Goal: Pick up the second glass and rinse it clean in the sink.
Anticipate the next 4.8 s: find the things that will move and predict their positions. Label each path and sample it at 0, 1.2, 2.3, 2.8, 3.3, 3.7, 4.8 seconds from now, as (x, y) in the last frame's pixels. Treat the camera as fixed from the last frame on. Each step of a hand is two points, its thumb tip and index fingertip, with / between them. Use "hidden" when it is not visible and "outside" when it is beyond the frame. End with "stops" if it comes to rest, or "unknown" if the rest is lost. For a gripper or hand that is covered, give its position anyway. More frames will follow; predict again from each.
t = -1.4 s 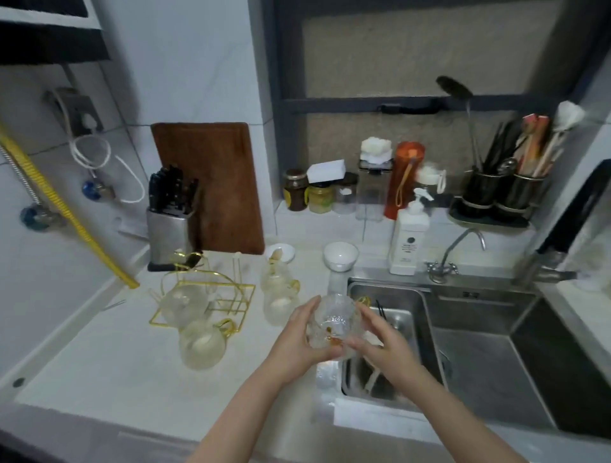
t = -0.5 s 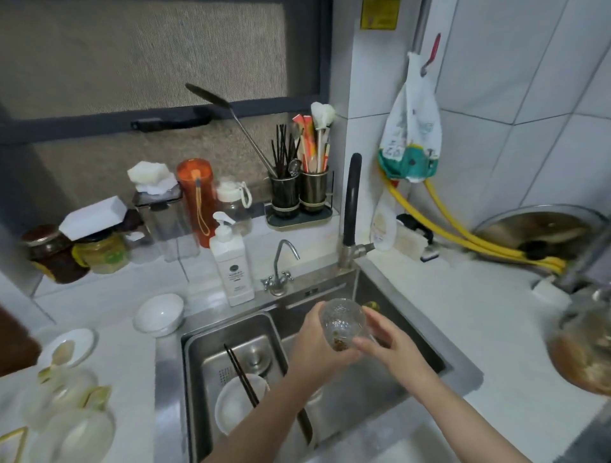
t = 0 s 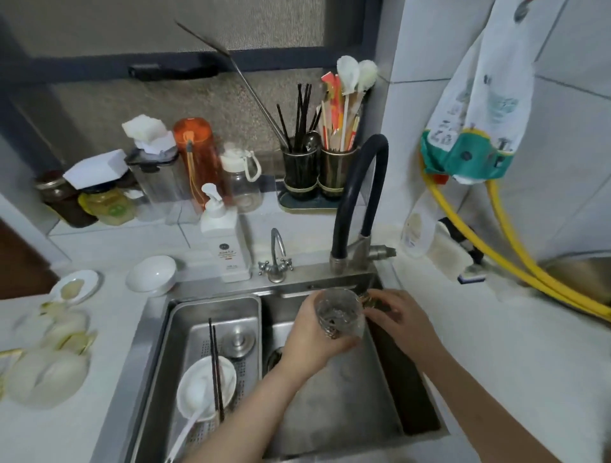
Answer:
textured glass cup with gold handle: (340, 314) (341, 284) (343, 288) (342, 288) (339, 290) (329, 302) (329, 317)
left hand: (357, 341)/(339, 299) (359, 307)/(333, 264) (363, 313)/(333, 265) (363, 314)/(329, 268) (361, 314)/(325, 269) (347, 328)/(324, 285) (333, 341)/(326, 291)
right hand: (365, 311)/(366, 293) (378, 260)/(388, 243) (381, 259)/(390, 244) (383, 258)/(391, 244) (376, 256)/(385, 248) (333, 299)/(328, 278) (335, 329)/(338, 295)

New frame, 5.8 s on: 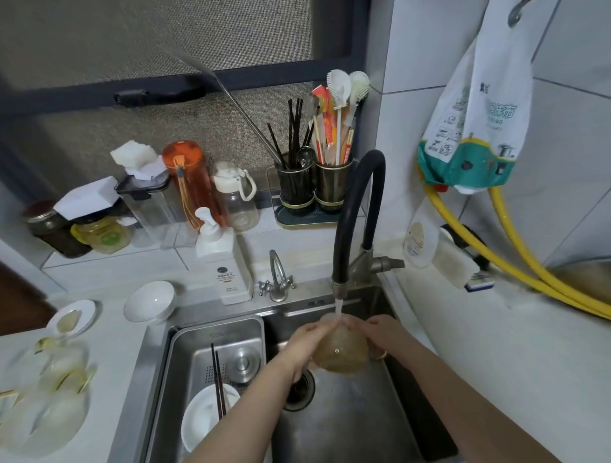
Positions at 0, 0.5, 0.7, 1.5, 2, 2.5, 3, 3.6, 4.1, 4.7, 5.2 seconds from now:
textured glass cup with gold handle: (340, 346) (330, 334) (321, 334) (339, 327) (336, 333) (337, 328) (335, 332) (339, 336) (342, 343) (341, 336) (343, 329)
left hand: (341, 316)/(336, 328) (335, 294)/(321, 310) (319, 299)/(321, 306) (342, 356)/(329, 300) (338, 346)/(324, 302) (334, 337)/(322, 304) (339, 355)/(321, 298) (334, 344)/(319, 307) (331, 327)/(326, 324) (325, 304)/(320, 325) (322, 304)/(329, 333)
right hand: (344, 313)/(356, 338) (335, 302)/(344, 322) (322, 305)/(325, 321) (337, 341)/(347, 305) (349, 308)/(341, 295) (347, 316)/(337, 300) (337, 330)/(332, 305) (332, 333)/(337, 303) (342, 317)/(332, 314) (339, 310)/(331, 306) (333, 294)/(335, 300)

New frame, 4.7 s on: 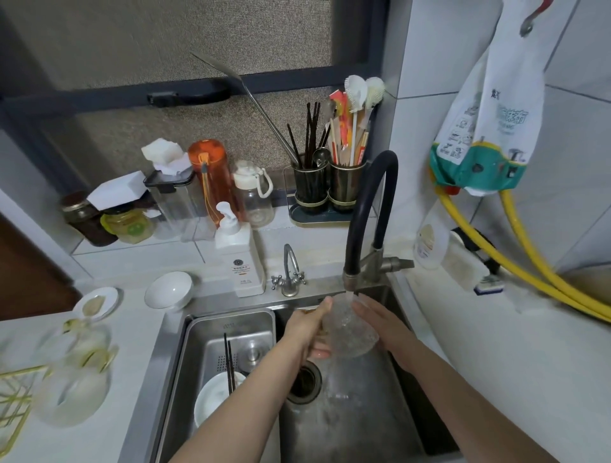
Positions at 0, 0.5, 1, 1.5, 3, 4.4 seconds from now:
textured glass cup with gold handle: (350, 327) (353, 322) (360, 319) (341, 319) (362, 316) (351, 348)
left hand: (336, 297)/(330, 317) (333, 297)/(338, 325) (352, 299)/(349, 320) (334, 327)/(326, 299) (375, 320)/(353, 299) (353, 323)/(351, 343)
right hand: (349, 301)/(342, 298) (344, 287)/(346, 294) (352, 299)/(354, 299) (337, 339)/(341, 299) (384, 275)/(402, 258) (357, 334)/(351, 332)

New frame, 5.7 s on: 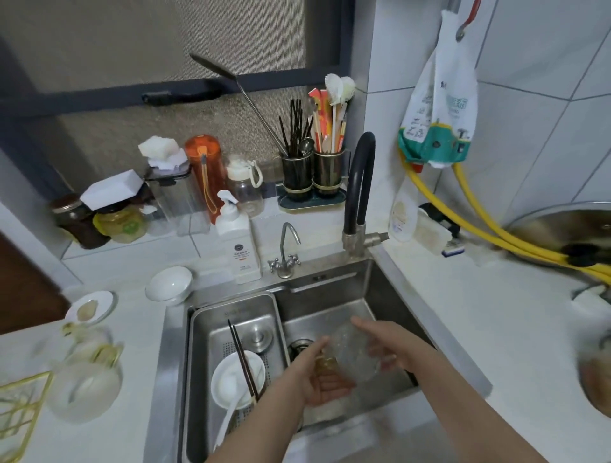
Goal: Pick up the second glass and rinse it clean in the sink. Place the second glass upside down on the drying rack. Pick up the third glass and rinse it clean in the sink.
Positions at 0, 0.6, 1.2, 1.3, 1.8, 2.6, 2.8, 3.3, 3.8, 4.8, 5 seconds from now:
textured glass cup with gold handle: (354, 352) (363, 343) (266, 355) (206, 376) outside outside outside outside outside stops
left hand: (338, 338)/(349, 368) (360, 334)/(338, 309) (260, 385)/(244, 350) (196, 415)/(176, 372) outside outside outside outside outside outside outside
right hand: (348, 320)/(354, 334) (369, 332)/(362, 320) (252, 349)/(267, 324) (193, 375)/(214, 346) outside outside outside outside outside outside outside

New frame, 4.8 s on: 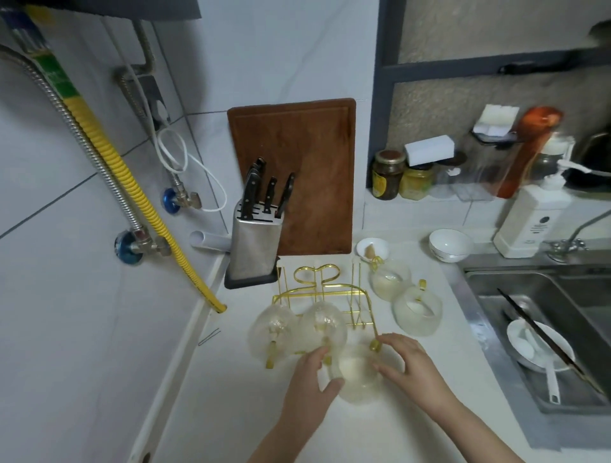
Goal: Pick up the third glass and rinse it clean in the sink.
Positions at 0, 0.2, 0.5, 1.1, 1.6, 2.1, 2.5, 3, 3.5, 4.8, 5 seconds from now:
textured glass cup with gold handle: (356, 373) (356, 374) (356, 374) (438, 371) outside outside outside outside outside outside outside
left hand: (340, 379)/(329, 346) (356, 395)/(338, 356) (362, 393)/(338, 358) (448, 394)/(424, 343) outside outside outside outside outside outside outside
right hand: (372, 365)/(372, 338) (370, 383)/(374, 341) (362, 390)/(369, 339) (455, 391)/(467, 344) outside outside outside outside outside outside outside

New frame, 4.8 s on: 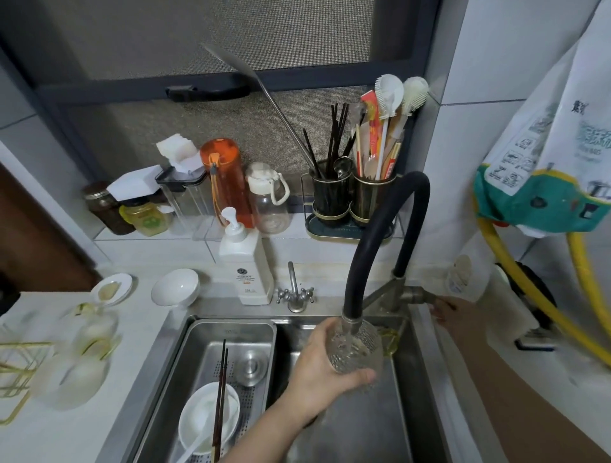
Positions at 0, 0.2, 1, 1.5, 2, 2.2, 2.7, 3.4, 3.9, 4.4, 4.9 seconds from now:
textured glass cup with gold handle: (355, 348) (355, 351) (342, 373) (337, 373) (351, 368) (334, 354) (335, 366) (350, 365) (348, 371) (343, 383) (337, 379)
right hand: (436, 305)/(430, 309) (428, 315)/(425, 320) (341, 342)/(341, 340) (335, 392)/(359, 352) (344, 399)/(373, 363) (330, 379)/(354, 346) (346, 377)/(359, 351) (351, 376)/(361, 340) (341, 388)/(357, 349) (345, 384)/(350, 364) (346, 349)/(348, 374)

